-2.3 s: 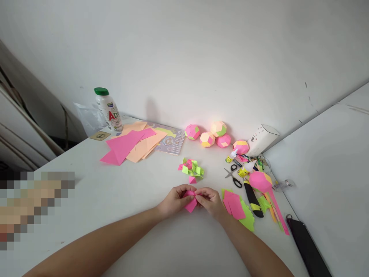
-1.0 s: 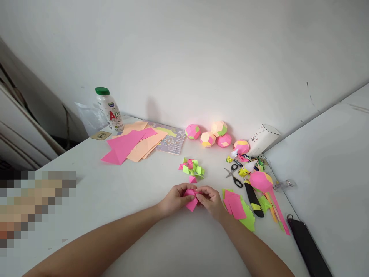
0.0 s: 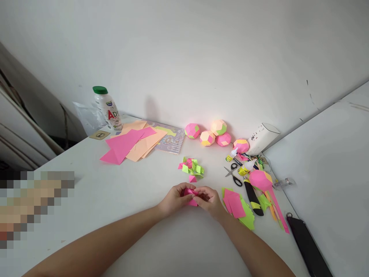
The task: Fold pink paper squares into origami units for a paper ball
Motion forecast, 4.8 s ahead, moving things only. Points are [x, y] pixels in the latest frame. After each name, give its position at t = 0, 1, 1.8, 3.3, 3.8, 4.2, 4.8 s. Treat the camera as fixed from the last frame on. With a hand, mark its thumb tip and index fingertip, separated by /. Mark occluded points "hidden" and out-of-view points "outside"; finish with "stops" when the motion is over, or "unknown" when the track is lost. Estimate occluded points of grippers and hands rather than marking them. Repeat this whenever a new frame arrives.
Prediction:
left hand: [195, 194]/[196, 190] [196, 194]/[197, 194] [195, 194]/[197, 197] [194, 192]/[195, 195] [194, 190]/[196, 193] [194, 191]/[195, 194] [195, 193]/[190, 197]

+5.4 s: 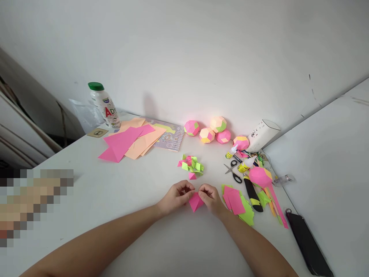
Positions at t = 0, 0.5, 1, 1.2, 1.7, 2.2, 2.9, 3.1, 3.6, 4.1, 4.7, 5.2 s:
pink paper square: [195, 201] [194, 202] [195, 203] [194, 201] [194, 198] [194, 199] [195, 199] [194, 199] [195, 193] stops
left hand: [195, 190]/[192, 193] [193, 195]/[190, 198] [195, 194]/[193, 196] [196, 193]/[193, 197] [196, 191]/[193, 197] [195, 191]/[192, 196] [195, 190]/[184, 197] [194, 188]/[182, 197] [194, 186]/[191, 191] [192, 185]/[191, 185] [194, 190]/[197, 183] [194, 190]/[196, 184]
right hand: [199, 193]/[201, 198] [198, 195]/[201, 200] [198, 195]/[201, 200] [197, 195]/[199, 199] [196, 195]/[197, 197] [197, 196]/[199, 198] [198, 192]/[200, 198] [199, 192]/[200, 197] [198, 191]/[196, 193] [198, 190]/[196, 194] [198, 190]/[195, 186] [198, 191]/[195, 187]

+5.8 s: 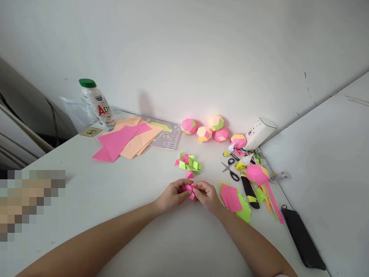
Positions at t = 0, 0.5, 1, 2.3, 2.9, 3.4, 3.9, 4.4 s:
left hand: [192, 191]/[194, 184] [191, 187]/[190, 189] [191, 189]/[189, 193] [192, 192]/[189, 194] [190, 187]/[187, 191] [187, 179]/[184, 192] [189, 182]/[188, 191] [190, 183]/[187, 193]
right hand: [195, 190]/[191, 186] [192, 192]/[190, 189] [192, 191]/[193, 192] [192, 193]/[195, 194] [192, 193]/[196, 195] [196, 190]/[198, 191] [192, 195]/[194, 191] [194, 192]/[193, 189]

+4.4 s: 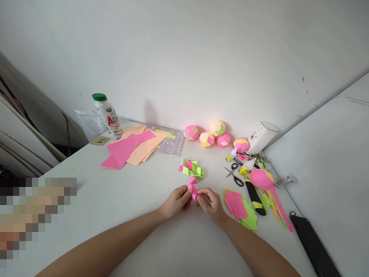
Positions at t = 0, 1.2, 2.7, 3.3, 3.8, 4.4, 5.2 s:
pink paper square: [193, 192] [193, 201] [195, 198] [196, 195] [197, 195] [197, 196] [192, 189]
left hand: [194, 189]/[191, 199] [194, 191]/[191, 200] [194, 197]/[197, 188] [196, 198]/[198, 195] [198, 198]/[196, 202] [197, 198]/[193, 203] [194, 192]/[187, 198]
right hand: [198, 198]/[197, 195] [197, 203]/[190, 201] [198, 195]/[197, 197] [199, 193]/[198, 198] [200, 193]/[200, 197] [197, 201]/[197, 201] [201, 198]/[203, 200]

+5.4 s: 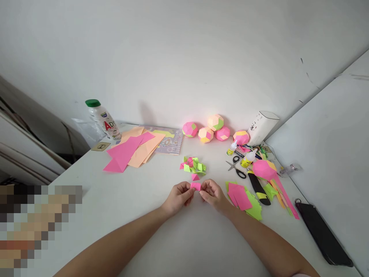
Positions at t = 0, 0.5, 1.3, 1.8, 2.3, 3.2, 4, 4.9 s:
pink paper square: [195, 186] [200, 189] [197, 188] [195, 190] [197, 188] [200, 193] [197, 194] [196, 191]
left hand: [196, 188]/[191, 194] [198, 191]/[194, 196] [194, 185]/[196, 191] [195, 186]/[200, 186] [196, 190]/[200, 183] [198, 197]/[202, 186] [198, 197]/[200, 186] [195, 185]/[197, 189]
right hand: [202, 192]/[203, 191] [201, 196]/[202, 197] [200, 194]/[202, 194] [198, 196]/[196, 196] [199, 193]/[196, 194] [201, 198]/[199, 198] [199, 192]/[201, 195] [198, 198]/[198, 197]

